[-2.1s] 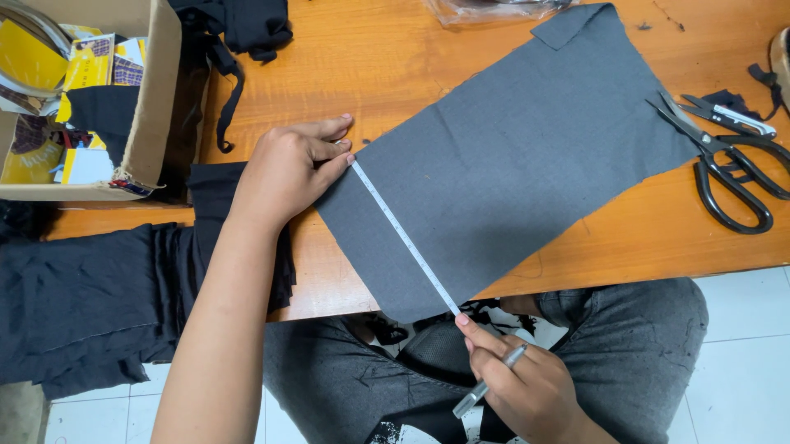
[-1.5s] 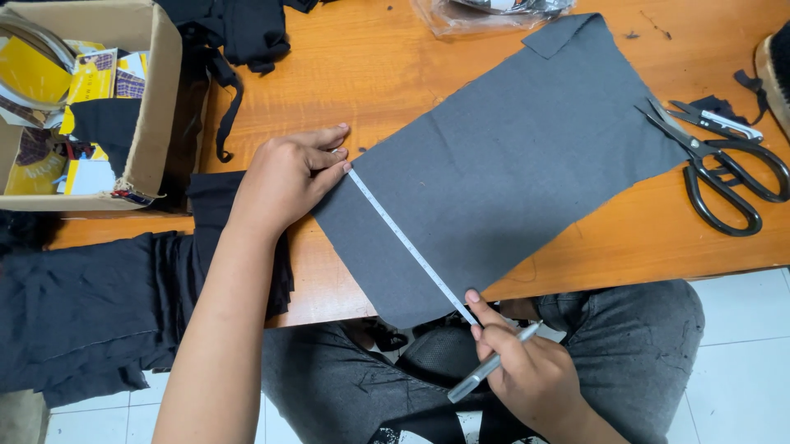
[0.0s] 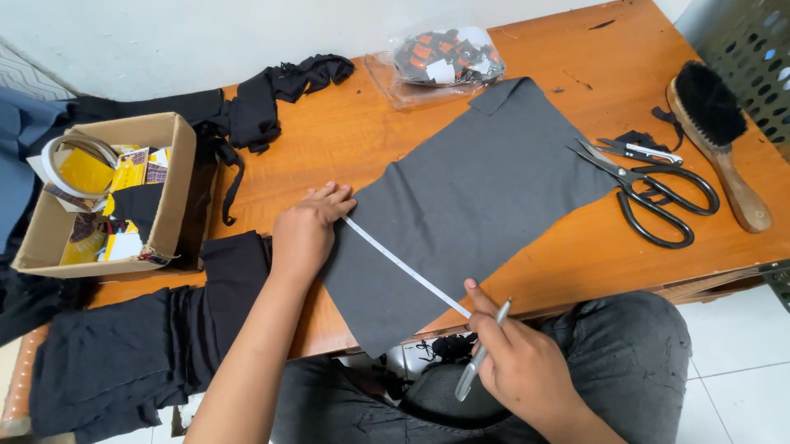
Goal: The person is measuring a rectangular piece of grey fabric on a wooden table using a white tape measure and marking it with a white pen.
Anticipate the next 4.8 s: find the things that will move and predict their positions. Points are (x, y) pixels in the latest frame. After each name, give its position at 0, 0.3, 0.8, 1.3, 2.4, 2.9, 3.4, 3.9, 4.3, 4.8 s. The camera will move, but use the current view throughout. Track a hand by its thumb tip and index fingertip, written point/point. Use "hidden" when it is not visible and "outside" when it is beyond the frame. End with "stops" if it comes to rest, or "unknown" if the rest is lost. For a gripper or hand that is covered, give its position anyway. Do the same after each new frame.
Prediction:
grey fabric piece: (467, 212) (457, 202) (443, 199) stops
white tape measure: (406, 268) (394, 251) (363, 265) (358, 261) (336, 277) (337, 277) (334, 276) stops
white pen: (483, 350) (462, 346) (419, 403) (419, 398) (393, 402) (397, 403) (395, 399) stops
left hand: (317, 214)/(354, 204) (319, 192)/(341, 183) (332, 193)/(325, 186) (312, 185)/(317, 197) (302, 203)/(301, 196) (299, 201)/(303, 195) (289, 201)/(297, 199) (290, 199)/(296, 195) (288, 199)/(295, 200) (287, 198)/(292, 202)
right hand: (510, 351)/(486, 338) (480, 347)/(458, 326) (427, 375)/(427, 399) (418, 363)/(426, 390) (380, 374)/(391, 395) (383, 376)/(395, 397) (382, 373)/(395, 394) (380, 376)/(389, 393) (378, 381)/(388, 389) (383, 376)/(391, 390)

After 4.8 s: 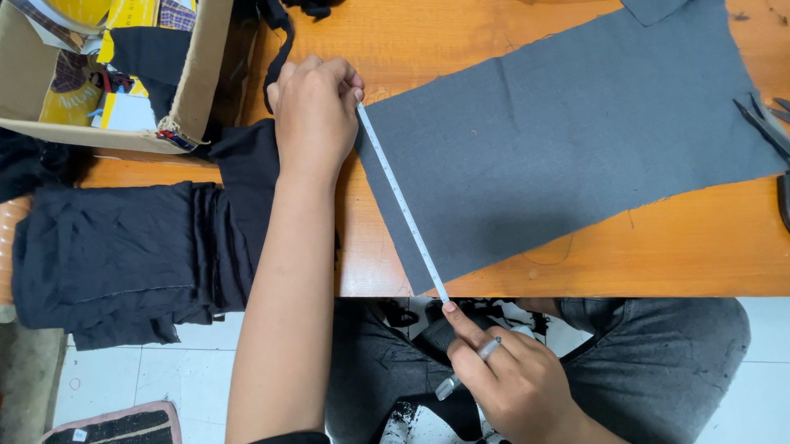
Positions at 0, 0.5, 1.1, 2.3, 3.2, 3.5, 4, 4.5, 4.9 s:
white tape measure: (402, 203) (402, 203) (403, 205) (401, 200) (479, 196) (611, 174) (628, 123) stops
white pen: (469, 368) (472, 383) (476, 382) (472, 377) (580, 372) (704, 382) (705, 300) (693, 291) (691, 293)
left hand: (348, 91)/(356, 98) (346, 94)/(354, 99) (348, 95)/(356, 101) (351, 93)/(357, 97) (385, 66)/(389, 68) (512, 31)/(519, 33) (544, 10)/(553, 11) (544, 20)/(549, 18) (549, 22)/(552, 19)
right hand: (459, 342)/(462, 358) (434, 404)/(434, 320) (428, 376)/(434, 316) (417, 370)/(427, 306) (553, 324)/(558, 322) (712, 318)/(682, 333) (718, 241)/(697, 250) (697, 260)/(684, 253) (709, 253)/(689, 253)

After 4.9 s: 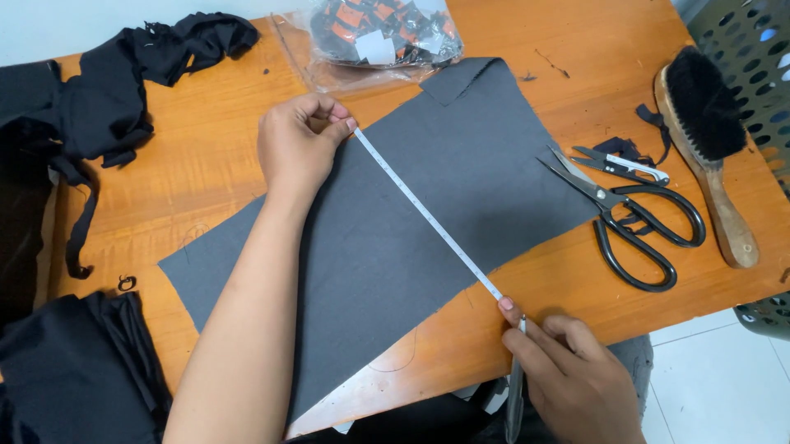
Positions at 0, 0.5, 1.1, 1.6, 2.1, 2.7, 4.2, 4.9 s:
white tape measure: (427, 213) (422, 214) (428, 221) (431, 217) (431, 219) (429, 220) (433, 228) (434, 229)
white pen: (516, 382) (512, 383) (514, 385) (519, 380) (555, 382) (574, 275) (563, 272) (564, 273)
left hand: (349, 123)/(347, 123) (344, 122)/(346, 124) (338, 150)/(347, 150) (466, 257)/(365, 124) (465, 266)/(367, 125) stops
right hand: (524, 335)/(511, 336) (507, 349)/(494, 340) (523, 344)/(496, 341) (522, 335)/(504, 336) (528, 335)/(546, 325) (492, 265)/(493, 279) stops

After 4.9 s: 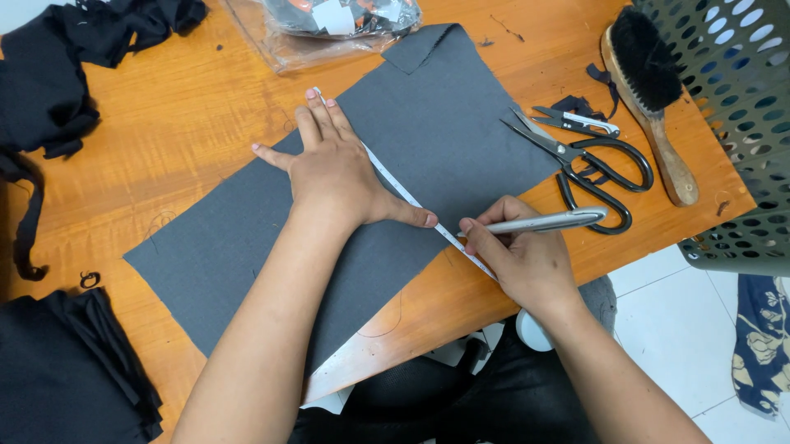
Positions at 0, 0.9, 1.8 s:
white tape measure: (407, 196) (414, 199) (438, 191)
white pen: (533, 224) (564, 293) (533, 294)
left hand: (440, 233)/(327, 98) (439, 230)/(331, 98) (428, 201)/(338, 88)
right hand: (462, 221)/(472, 241) (530, 231)/(503, 242) (526, 254)/(537, 263)

